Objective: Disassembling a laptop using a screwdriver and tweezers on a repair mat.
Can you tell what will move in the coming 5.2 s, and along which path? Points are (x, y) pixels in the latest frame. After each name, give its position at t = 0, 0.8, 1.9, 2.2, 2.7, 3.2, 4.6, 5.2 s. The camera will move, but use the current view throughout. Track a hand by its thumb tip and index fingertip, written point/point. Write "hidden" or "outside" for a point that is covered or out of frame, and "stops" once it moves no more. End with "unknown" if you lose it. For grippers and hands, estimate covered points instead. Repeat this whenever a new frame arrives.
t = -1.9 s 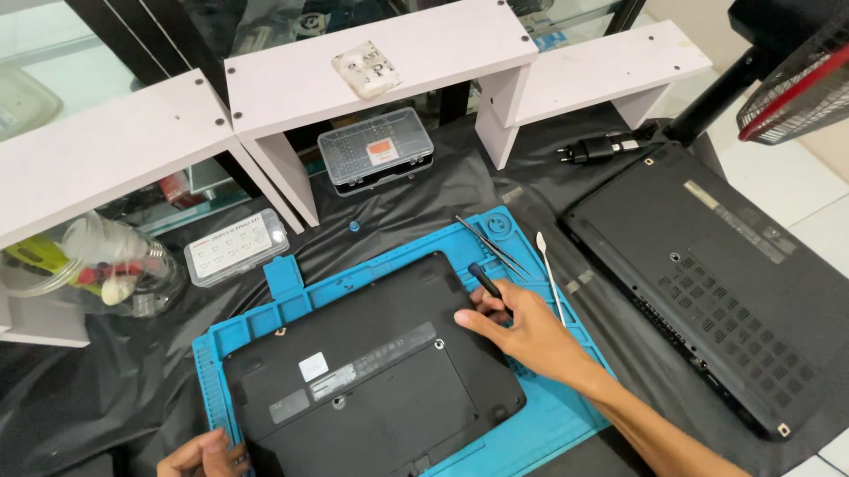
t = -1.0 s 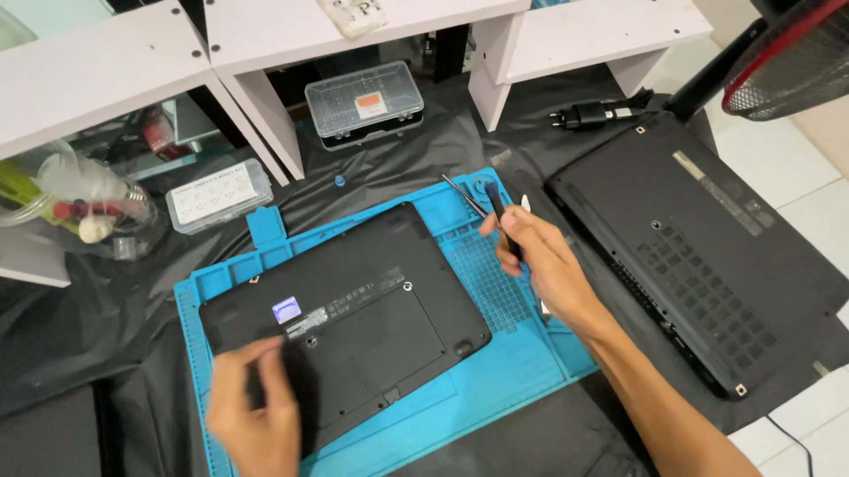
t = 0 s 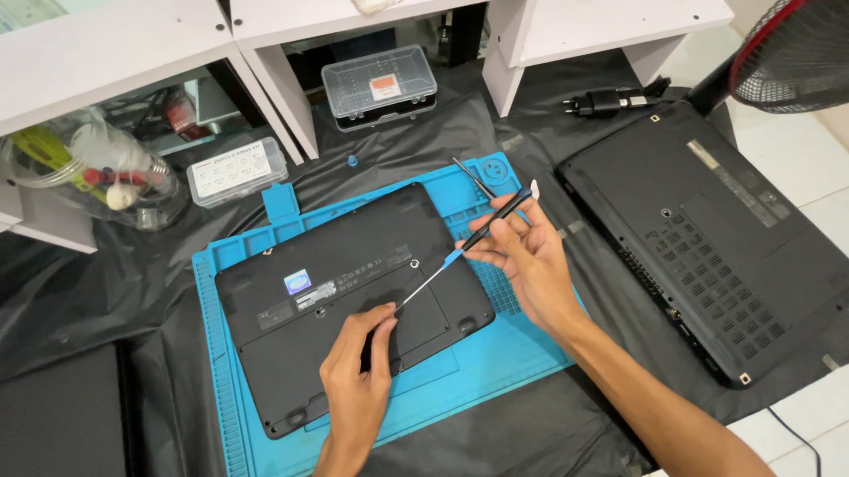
black and blue screwdriver: (464, 248) (470, 257) (464, 315) (465, 311) (468, 325) (461, 320) (491, 271) (515, 266)
left hand: (389, 323)/(387, 311) (396, 329)/(395, 318) (450, 359)/(432, 318) (445, 355)/(430, 318) (441, 356)/(428, 318) (436, 357)/(421, 317) (265, 317)/(210, 306) (267, 347)/(239, 310)
right hand: (500, 223)/(494, 207) (491, 238)/(494, 218) (467, 344)/(506, 302) (492, 315)/(506, 287) (489, 332)/(515, 317) (481, 323)/(514, 305) (486, 252)/(489, 277) (506, 222)/(498, 265)

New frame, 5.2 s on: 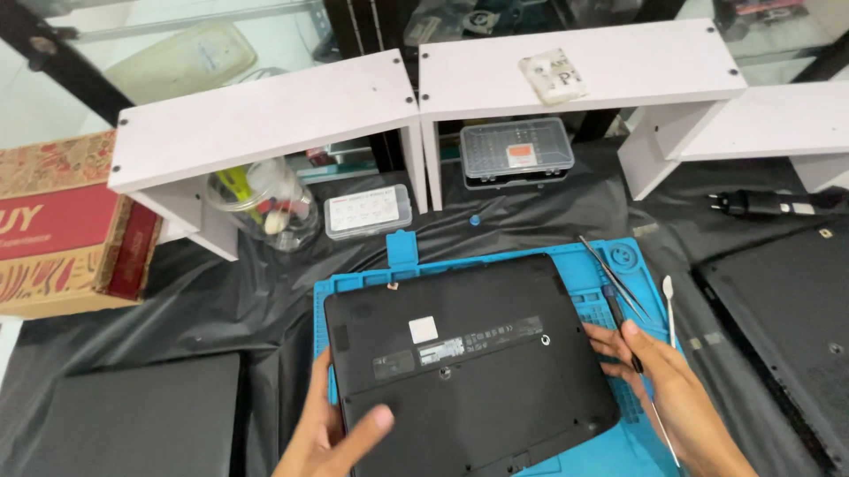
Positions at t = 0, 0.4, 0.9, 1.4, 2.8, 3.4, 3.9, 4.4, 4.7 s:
small black laptop with white sticker: (467, 364) (470, 360) (490, 312) (394, 285) (505, 418) stops
black and blue screwdriver: (639, 371) (635, 365) (638, 379) (650, 374) (673, 335) (594, 335) (624, 316) (636, 305) (637, 301)
left hand: (376, 396)/(350, 348) (376, 431)/(350, 322) (429, 392)/(410, 344) (291, 305)/(306, 283) (497, 268)/(501, 257) (434, 276)/(437, 265) (448, 274)/(438, 267) (510, 293)/(512, 278) (520, 289)/(518, 275)
right hand: (635, 321)/(618, 364) (636, 322)/(620, 361) (655, 336)/(632, 366) (666, 349)/(638, 380) (698, 308)/(668, 297) (630, 324)/(625, 307) (658, 313)/(656, 303) (682, 311)/(687, 297) (684, 312)/(690, 298)

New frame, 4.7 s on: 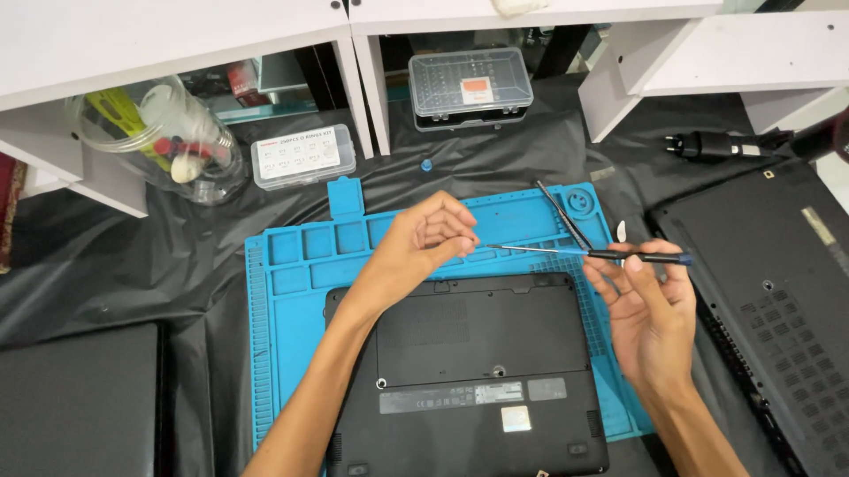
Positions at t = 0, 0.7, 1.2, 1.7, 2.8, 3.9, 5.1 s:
black and blue screwdriver: (590, 253) (578, 253) (538, 248) (284, 369) (272, 376) (372, 308) (492, 177)
left hand: (471, 245)/(469, 231) (469, 252)/(472, 235) (380, 277)/(367, 237) (274, 338)/(303, 325) (306, 373)/(319, 357) (298, 360)/(322, 309) (358, 222)/(357, 224)
right hand: (636, 263)/(643, 248) (616, 257)/(620, 256) (562, 243)/(605, 196) (315, 360)/(301, 330) (292, 372)/(274, 351) (387, 318)/(379, 293) (514, 159)/(517, 129)

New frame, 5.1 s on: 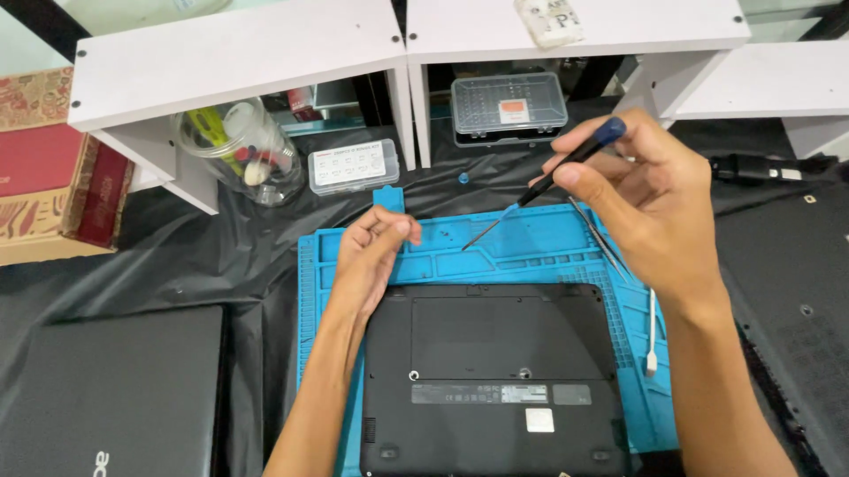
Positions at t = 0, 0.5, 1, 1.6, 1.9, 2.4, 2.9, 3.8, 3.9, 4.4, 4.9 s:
black and blue screwdriver: (541, 187) (543, 179) (546, 181) (538, 185) (536, 185) (533, 188) (533, 190) (696, 326) (701, 332) (727, 319) (700, 273)
left hand: (410, 228)/(409, 230) (413, 234)/(418, 225) (428, 242)/(431, 237) (431, 234)/(441, 247) (443, 234)/(452, 252) (446, 235)/(454, 254) (451, 239)/(457, 259) (551, 306)/(564, 308) (555, 310)/(565, 309) (552, 305)/(563, 308) (550, 303)/(561, 309)
right hand: (562, 172)/(567, 146) (581, 156)/(593, 137) (583, 159)/(592, 138) (571, 166)/(580, 152) (568, 166)/(578, 152) (563, 167)/(569, 144) (559, 176)/(564, 152) (732, 338)/(707, 307) (728, 360)/(707, 327) (747, 341)/(739, 311) (719, 277)/(720, 253)

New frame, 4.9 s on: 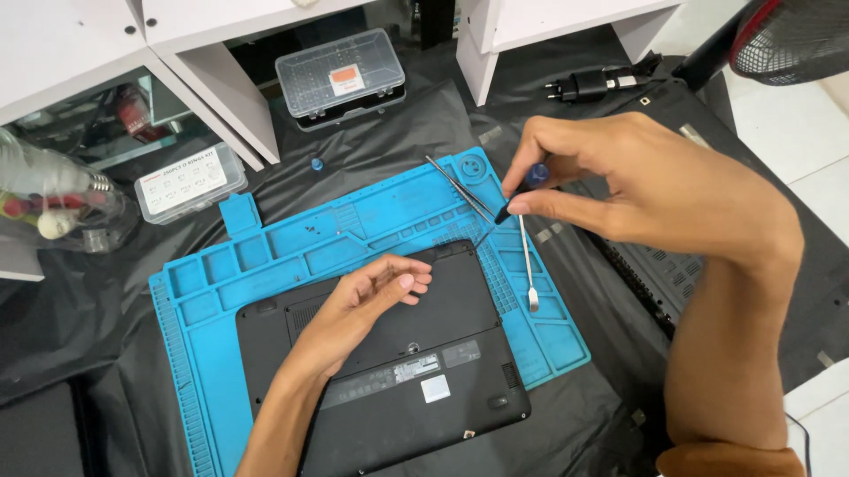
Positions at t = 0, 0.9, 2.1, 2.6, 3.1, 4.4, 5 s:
black and blue screwdriver: (505, 212) (498, 211) (493, 206) (460, 218) (466, 218) (493, 206) (482, 210)
left hand: (408, 275)/(430, 275) (407, 275)/(429, 274) (409, 277)/(429, 272) (413, 287)/(423, 287) (409, 285)/(419, 289) (419, 295)/(430, 273) (510, 242)/(489, 203)
right hand: (519, 213)/(520, 187) (504, 217)/(505, 193) (504, 210)/(507, 180) (487, 216)/(474, 190) (500, 211)/(487, 184) (494, 205)/(498, 180) (465, 183)/(499, 174)

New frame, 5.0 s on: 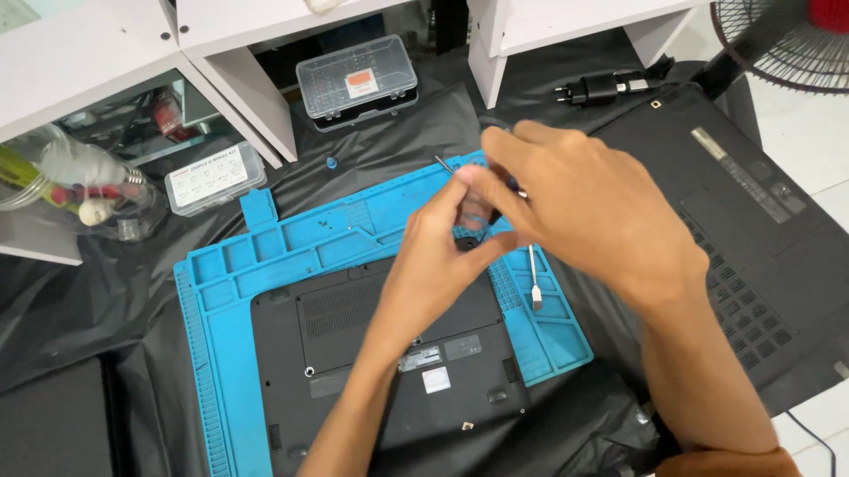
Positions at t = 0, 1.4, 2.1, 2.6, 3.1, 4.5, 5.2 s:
black and blue screwdriver: (488, 205) (500, 214) (454, 164) (384, 216) (381, 226) (400, 231) (382, 236)
left hand: (516, 238)/(496, 200) (464, 208)/(479, 191) (420, 246)/(421, 242) (362, 267)/(361, 220) (347, 262)/(346, 217) (324, 233)/(320, 224) (315, 232)/(311, 226)
right hand: (472, 178)/(505, 172) (507, 222)/(516, 189) (474, 148)/(476, 100) (396, 219)/(397, 166) (392, 235)/(397, 182) (411, 228)/(418, 198) (396, 240)/(388, 193)

